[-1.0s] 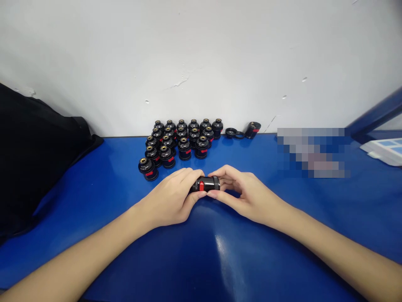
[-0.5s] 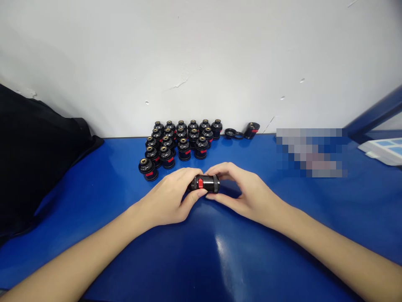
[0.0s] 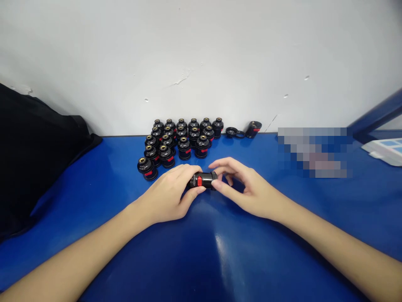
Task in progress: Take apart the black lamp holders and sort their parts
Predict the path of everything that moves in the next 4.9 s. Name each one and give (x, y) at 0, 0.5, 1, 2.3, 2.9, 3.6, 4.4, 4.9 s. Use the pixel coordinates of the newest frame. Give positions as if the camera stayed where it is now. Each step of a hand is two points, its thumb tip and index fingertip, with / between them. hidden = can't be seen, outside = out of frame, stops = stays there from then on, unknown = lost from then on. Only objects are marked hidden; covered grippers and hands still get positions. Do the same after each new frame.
right hand: (212, 186)/(211, 169) (213, 191)/(211, 168) (211, 184)/(210, 175) (211, 190)/(210, 168) (213, 188)/(209, 171) (214, 178)/(210, 162) (213, 180)/(208, 177) (213, 182)/(207, 167)

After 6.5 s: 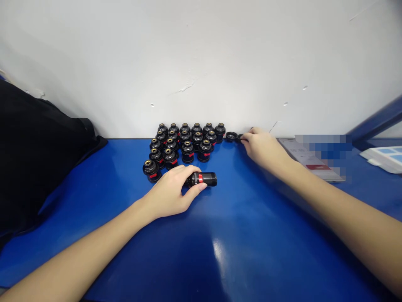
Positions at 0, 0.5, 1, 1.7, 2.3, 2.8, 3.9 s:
black lamp holder body with red switch: (208, 179) (208, 177) (210, 174) (212, 176) (211, 178) (218, 176) (238, 158)
black domed lamp holder cap: (193, 179) (193, 177) (194, 175) (196, 176) (199, 178) (197, 175) (199, 173)
left hand: (205, 185)/(204, 179) (204, 184)/(203, 174) (206, 182)/(200, 173) (209, 183)/(205, 174) (209, 186)/(208, 174) (207, 180)/(199, 169) (206, 181)/(202, 165)
right hand: (243, 140)/(240, 143) (238, 139)/(238, 142) (207, 173)/(207, 182) (210, 177)/(210, 179) (212, 177)/(207, 172) (215, 185)/(210, 169) (244, 159)/(234, 152)

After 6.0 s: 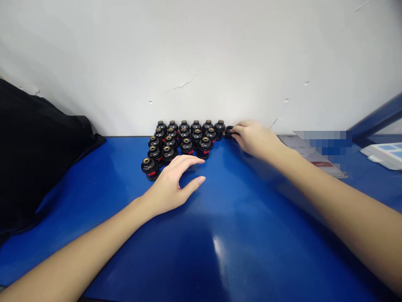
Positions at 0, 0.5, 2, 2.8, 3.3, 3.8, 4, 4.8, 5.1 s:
black lamp holder body with red switch: (219, 133) (222, 132) (213, 176) (210, 174) (210, 177) stops
black threaded shade ring: (219, 137) hidden (220, 176) (219, 174) (217, 175) (217, 175) (217, 176) stops
black domed lamp holder cap: (220, 126) (219, 130) (200, 176) (198, 175) (198, 178) stops
left hand: (203, 179)/(206, 163) (201, 179)/(206, 163) (206, 185)/(206, 169) (204, 183)/(207, 172) (204, 186)/(207, 172) (204, 187)/(208, 172) (204, 187)/(208, 173) stops

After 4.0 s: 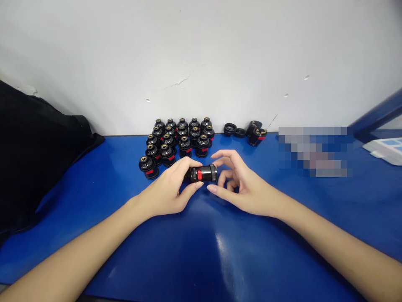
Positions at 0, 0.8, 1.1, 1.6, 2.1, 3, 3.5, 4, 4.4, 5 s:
black lamp holder body with red switch: (205, 174) (205, 176) (206, 176) (207, 177) (207, 177) (213, 169) (209, 178) (209, 171) stops
black threaded shade ring: (214, 173) (214, 174) (215, 176) (215, 176) (216, 176) (222, 169) (218, 177) (219, 170) stops
right hand: (208, 184)/(210, 163) (210, 184)/(211, 171) (209, 184)/(209, 172) (210, 182)/(207, 172) (210, 187)/(208, 171) (213, 179)/(210, 164) (212, 177)/(209, 171) (215, 180)/(212, 164) (217, 184)/(211, 165) (211, 173)/(207, 174)

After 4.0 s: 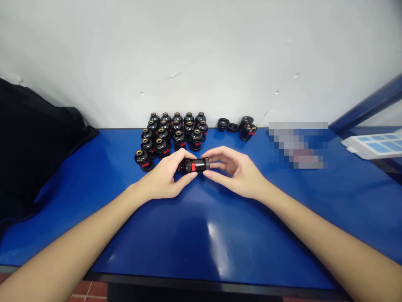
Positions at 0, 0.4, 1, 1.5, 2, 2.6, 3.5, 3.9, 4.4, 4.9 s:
black threaded shade ring: (207, 164) (207, 165) (207, 163) (206, 162) (205, 163) (207, 161) (207, 163) (210, 155) (232, 125) (233, 126)
black domed lamp holder cap: (186, 166) (185, 165) (187, 164) (186, 164) (186, 164) (187, 165) (186, 163) (180, 158) (184, 163) (185, 164)
left hand: (195, 176)/(197, 163) (196, 173)/(197, 162) (196, 173)/(198, 162) (196, 172)/(198, 162) (195, 172)/(197, 161) (196, 173)/(198, 161) (196, 166)/(195, 163) (190, 158)/(189, 161) (193, 167)/(193, 163) (194, 169)/(194, 164)
right hand: (205, 173)/(203, 159) (206, 177)/(202, 159) (202, 167)/(199, 167) (203, 173)/(201, 159) (203, 174)/(201, 158) (202, 173)/(202, 156) (204, 174)/(203, 159) (212, 163)/(205, 147) (230, 130)/(227, 132) (229, 126)/(233, 128)

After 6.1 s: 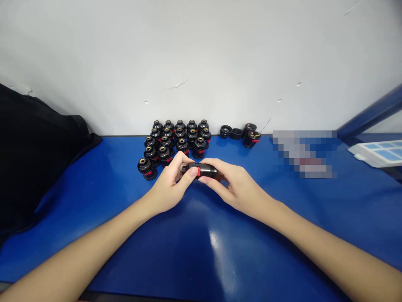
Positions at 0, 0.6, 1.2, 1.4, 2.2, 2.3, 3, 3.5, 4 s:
black lamp holder body with red switch: (207, 171) (207, 168) (207, 173) (207, 174) (208, 172) (209, 173) (214, 167) (223, 158) (228, 158)
left hand: (198, 168)/(194, 171) (199, 168)/(194, 165) (204, 176)/(195, 170) (205, 174)/(196, 173) (202, 167)/(192, 171) (203, 172)/(195, 170) (201, 171)/(196, 160) (200, 172)/(194, 160) (202, 174)/(197, 162)
right hand: (200, 178)/(198, 170) (202, 175)/(203, 164) (208, 178)/(218, 186) (212, 174)/(216, 190) (208, 180)/(206, 173) (208, 181)/(205, 172) (209, 179)/(214, 166) (216, 165)/(212, 148) (213, 164)/(230, 151)

